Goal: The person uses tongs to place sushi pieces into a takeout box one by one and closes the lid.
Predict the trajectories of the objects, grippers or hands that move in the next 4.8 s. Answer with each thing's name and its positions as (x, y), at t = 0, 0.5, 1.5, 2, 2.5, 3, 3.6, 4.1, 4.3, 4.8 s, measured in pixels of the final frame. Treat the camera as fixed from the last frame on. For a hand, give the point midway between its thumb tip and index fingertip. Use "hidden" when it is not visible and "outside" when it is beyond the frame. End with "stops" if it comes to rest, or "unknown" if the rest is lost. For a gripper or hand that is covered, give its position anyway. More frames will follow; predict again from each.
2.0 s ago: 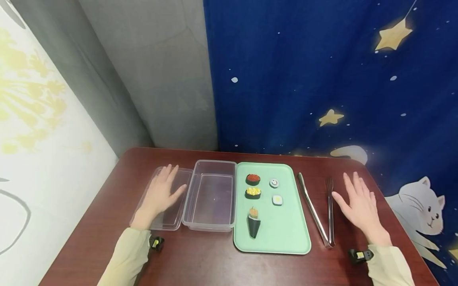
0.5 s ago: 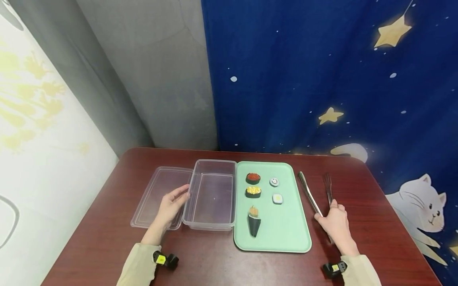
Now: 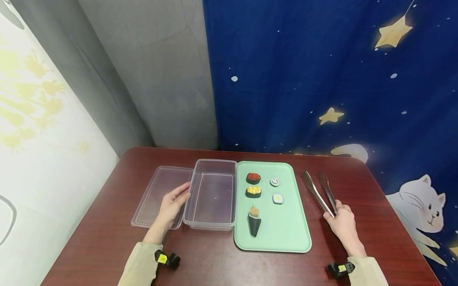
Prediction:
metal tongs: (324, 197) (311, 188) (279, 183) (275, 183) (275, 184) (275, 173) (259, 167) (241, 167) (234, 169) (227, 173)
red roe sushi: (253, 178) (253, 178) (253, 178) (254, 178) (254, 177) (254, 168) (236, 162) (219, 164) (213, 168) (207, 173)
right hand: (330, 207) (318, 198) (287, 187) (284, 188) (285, 188) (286, 178) (269, 170) (252, 169) (246, 170) (236, 171)

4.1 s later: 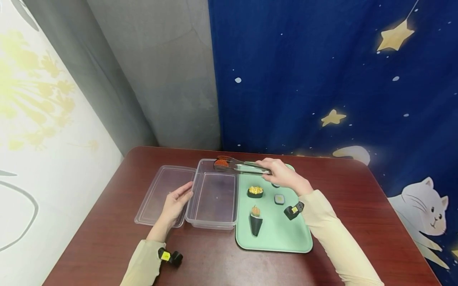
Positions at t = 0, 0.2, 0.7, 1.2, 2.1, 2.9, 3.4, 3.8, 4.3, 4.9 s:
metal tongs: (243, 167) (236, 169) (230, 172) (227, 173) (231, 172) (259, 168) (281, 173) (294, 179) (299, 185) (300, 188)
red roe sushi: (222, 164) (216, 168) (209, 172) (209, 175) (211, 180) stops
right hand: (255, 169) (248, 170) (239, 171) (236, 172) (240, 170) (268, 170) (292, 178) (306, 186) (310, 191) (309, 193)

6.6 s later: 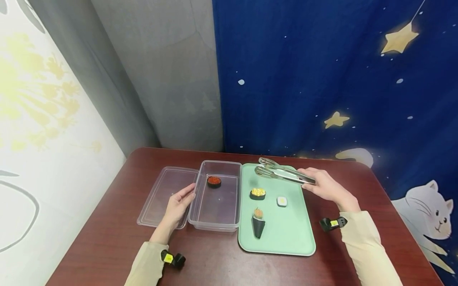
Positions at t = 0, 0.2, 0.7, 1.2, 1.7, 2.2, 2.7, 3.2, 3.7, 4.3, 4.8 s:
metal tongs: (286, 172) (276, 171) (253, 171) (247, 172) (242, 174) (240, 175) (242, 172) (253, 171) (272, 177) (281, 190) (281, 194)
round maki roll: (262, 167) (252, 166) (231, 169) (226, 174) (226, 180) (226, 182) stops
right hand: (297, 179) (286, 176) (264, 173) (256, 170) (253, 171) (250, 174) (252, 173) (264, 172) (282, 179) (291, 193) (292, 197)

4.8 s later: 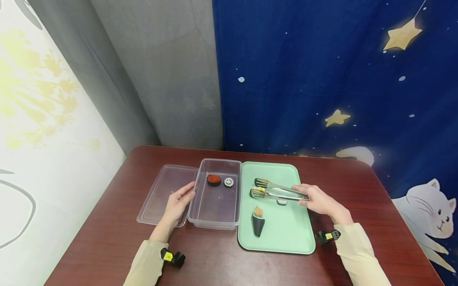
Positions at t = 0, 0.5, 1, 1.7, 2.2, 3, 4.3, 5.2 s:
metal tongs: (281, 192) (280, 194) (282, 188) (277, 173) (257, 170) (233, 181) (229, 186) (249, 176)
yellow corn sushi: (258, 191) (259, 190) (261, 184) (256, 169) (235, 168) (213, 181) (212, 191) (212, 192)
right hand: (292, 195) (290, 198) (293, 193) (289, 177) (269, 173) (244, 182) (239, 182) (261, 176)

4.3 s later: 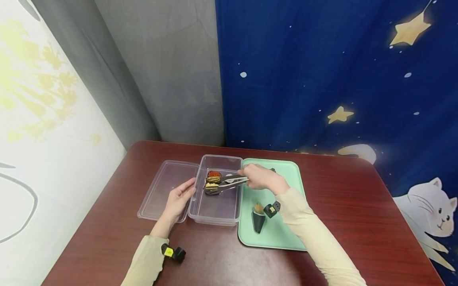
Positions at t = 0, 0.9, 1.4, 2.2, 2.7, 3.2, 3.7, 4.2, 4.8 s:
metal tongs: (230, 182) (250, 172) (275, 173) (310, 193) (311, 198) (310, 201) (309, 199) (304, 191) (279, 176)
square maki roll: (282, 196) (282, 196) (282, 196) (282, 196) (282, 196) (283, 195) (283, 193) (277, 186) (252, 174)
right hand: (239, 179) (262, 172) (287, 177) (321, 199) (323, 204) (322, 205) (322, 203) (316, 195) (292, 178)

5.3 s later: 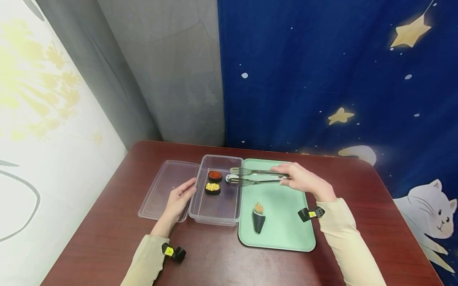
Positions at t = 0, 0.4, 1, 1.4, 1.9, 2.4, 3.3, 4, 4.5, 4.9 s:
metal tongs: (260, 176) (253, 177) (245, 179) (241, 179) (240, 179) (248, 176) (277, 189) (291, 219) (289, 227) (283, 227)
square maki roll: (235, 176) (230, 181) (228, 188) stops
cone-shaped sushi hand roll: (258, 218) (258, 218) (258, 218) (258, 218) (258, 218) (258, 218) (258, 218) (258, 218) (256, 218) (248, 219)
right hand: (271, 177) (264, 176) (255, 174) (250, 175) (248, 176) (259, 173) (290, 192) (305, 223) (304, 233) (296, 235)

